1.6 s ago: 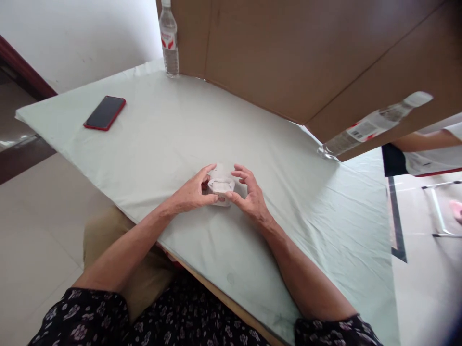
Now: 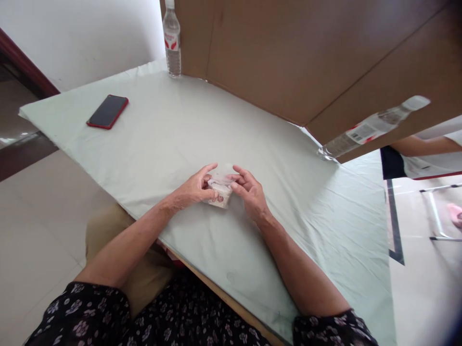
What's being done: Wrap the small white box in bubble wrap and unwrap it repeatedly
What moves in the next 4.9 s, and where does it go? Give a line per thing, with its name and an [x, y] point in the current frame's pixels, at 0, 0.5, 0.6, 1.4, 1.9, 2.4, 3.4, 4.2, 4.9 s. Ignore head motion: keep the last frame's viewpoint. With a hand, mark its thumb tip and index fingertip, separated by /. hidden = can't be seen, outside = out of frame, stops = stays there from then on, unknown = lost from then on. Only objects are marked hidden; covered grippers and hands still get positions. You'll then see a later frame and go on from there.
small white box with red logo: [219, 197] [218, 195] [218, 194] [214, 189] [218, 188] [216, 188] [218, 188] [218, 181] [225, 180]
left hand: [221, 196]/[217, 165] [220, 194]/[217, 167] [219, 192]/[218, 170] [216, 185]/[218, 179] [217, 183]/[219, 179] [216, 184]/[219, 180] [216, 185]/[218, 181] [205, 175]/[206, 157] [216, 188]/[213, 162]
right hand: [230, 184]/[230, 167] [222, 169]/[224, 159] [221, 173]/[222, 163] [223, 180]/[216, 180] [225, 185]/[216, 185] [224, 192]/[213, 189] [219, 196]/[222, 170] [215, 195]/[223, 163] [223, 191]/[231, 161]

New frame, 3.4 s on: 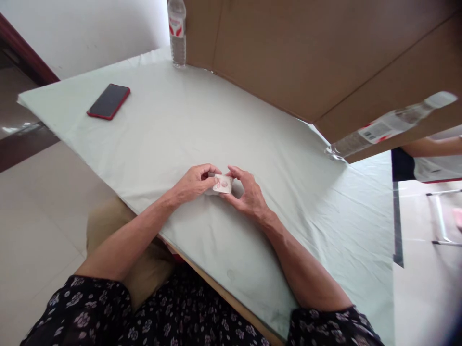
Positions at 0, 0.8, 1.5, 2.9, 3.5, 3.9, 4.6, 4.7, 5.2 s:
small white box with red logo: [222, 185] [222, 177] [229, 176] [226, 178] [229, 178] [228, 181] [226, 189] stops
bubble wrap sheet: [222, 185] [222, 177] [228, 176] [224, 178] [227, 175] [229, 170] [230, 175] [231, 175] [234, 173]
left hand: [220, 181]/[221, 177] [208, 170]/[210, 151] [219, 184]/[217, 157] [217, 184]/[221, 160] [225, 184]/[219, 157] [223, 189]/[222, 154] [221, 180]/[225, 165] [219, 180]/[224, 165] [214, 176]/[217, 161]
right hand: [222, 192]/[226, 166] [218, 191]/[227, 158] [226, 188]/[236, 157] [229, 170]/[224, 174] [232, 160]/[228, 164] [236, 135]/[234, 141] [227, 168]/[235, 169] [223, 174]/[232, 173] [256, 172]/[259, 174]

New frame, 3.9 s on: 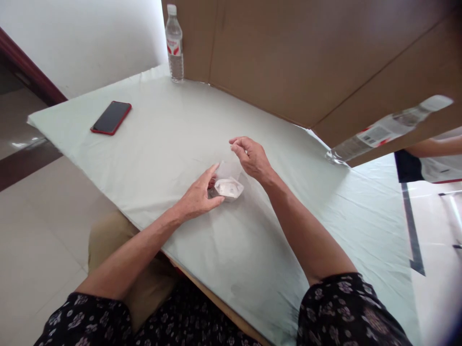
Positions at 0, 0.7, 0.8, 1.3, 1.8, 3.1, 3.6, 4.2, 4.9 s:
small white box with red logo: [227, 192] [225, 200] [225, 200] [225, 200] [225, 200] [225, 200] [255, 189] [290, 192] [290, 192]
bubble wrap sheet: [228, 181] [228, 186] [229, 185] [234, 182] [232, 187] [219, 188] stops
left hand: [223, 199]/[221, 164] [220, 191]/[224, 175] [219, 190]/[223, 175] [214, 186]/[216, 171] [214, 181]/[213, 173] [213, 205]/[210, 216] [219, 219]/[223, 188] [216, 207]/[219, 177] [211, 207]/[218, 182]
right hand: [233, 146]/[232, 151] [226, 178]/[235, 179] [223, 184]/[232, 182] [256, 180]/[259, 183] [236, 171]/[229, 177] [246, 230]/[240, 228] [252, 195]/[255, 180] [251, 196]/[253, 180] [246, 190]/[245, 178]

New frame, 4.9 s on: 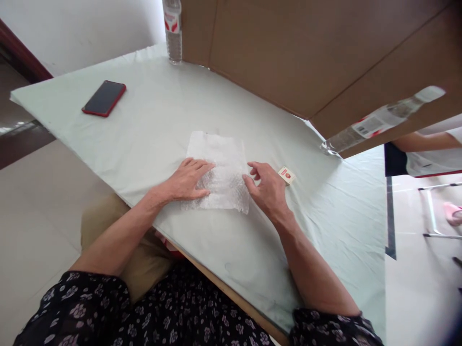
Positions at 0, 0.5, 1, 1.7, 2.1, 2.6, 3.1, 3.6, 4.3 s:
small white box with red logo: [286, 177] [286, 177] [274, 175] [219, 171] [219, 172] [218, 174] [219, 170] [217, 175] [218, 178]
bubble wrap sheet: [216, 173] [216, 173] [216, 173] [216, 173] [216, 173] [215, 173] [217, 161] [217, 164] [218, 166]
left hand: [208, 192]/[215, 168] [207, 195]/[214, 166] [207, 192]/[213, 163] [206, 191]/[215, 157] [205, 192]/[214, 161] [206, 182]/[214, 164] [216, 175]/[212, 168] [213, 171]/[208, 174] [213, 173]/[207, 177]
right hand: [243, 176]/[242, 164] [239, 195]/[239, 178] [268, 178]/[273, 164] [223, 180]/[215, 163] [223, 180]/[215, 161] [227, 202]/[218, 200] [229, 166]/[230, 171] [223, 170]/[227, 173] [224, 173]/[228, 176]

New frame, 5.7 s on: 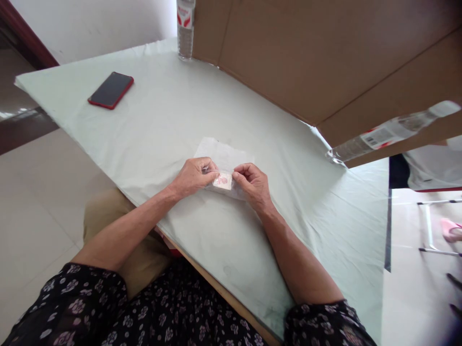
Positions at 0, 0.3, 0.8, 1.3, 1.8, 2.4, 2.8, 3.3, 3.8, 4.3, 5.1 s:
small white box with red logo: [223, 181] [223, 180] [223, 180] [221, 183] hidden hidden hidden hidden hidden hidden [233, 189]
bubble wrap sheet: [223, 169] [223, 169] [223, 169] [225, 167] [221, 166] [220, 168] [225, 167] [225, 167] [229, 166] [237, 170] [233, 174]
left hand: [217, 175]/[214, 177] [218, 175]/[214, 177] [219, 174]/[214, 177] [215, 172]/[214, 169] [199, 169]/[196, 161] [198, 176]/[191, 177] [204, 177]/[202, 174] [207, 176]/[203, 173] [210, 172]/[209, 172] [217, 180]/[224, 181] [224, 187]/[227, 185]
right hand: [233, 173]/[235, 173] [233, 174]/[235, 174] [235, 172]/[235, 171] [221, 183]/[216, 184] [216, 185]/[210, 180] [216, 183]/[212, 181] [216, 182]/[212, 182] [215, 183]/[210, 180] [214, 186]/[211, 176] [233, 183]/[223, 184] [247, 185]/[257, 170]

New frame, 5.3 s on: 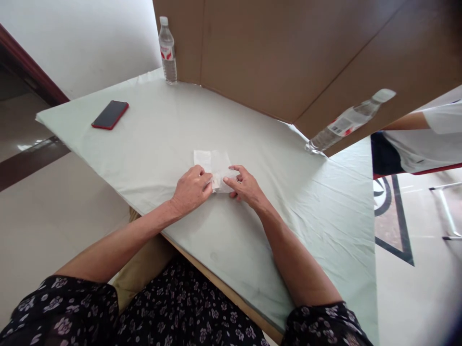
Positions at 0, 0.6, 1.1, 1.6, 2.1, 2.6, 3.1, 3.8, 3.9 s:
left hand: [207, 182]/[209, 181] [211, 181]/[211, 181] [213, 182]/[212, 181] [209, 188]/[212, 170] [211, 185]/[213, 175] [211, 185]/[215, 170] [212, 184]/[220, 181] stops
right hand: [224, 177]/[228, 169] [223, 180]/[228, 181] [216, 173]/[220, 157] [219, 184]/[215, 161] [221, 193]/[207, 164] [225, 173]/[222, 158] [223, 173]/[219, 162] [212, 160]/[218, 162] [213, 157]/[216, 160]

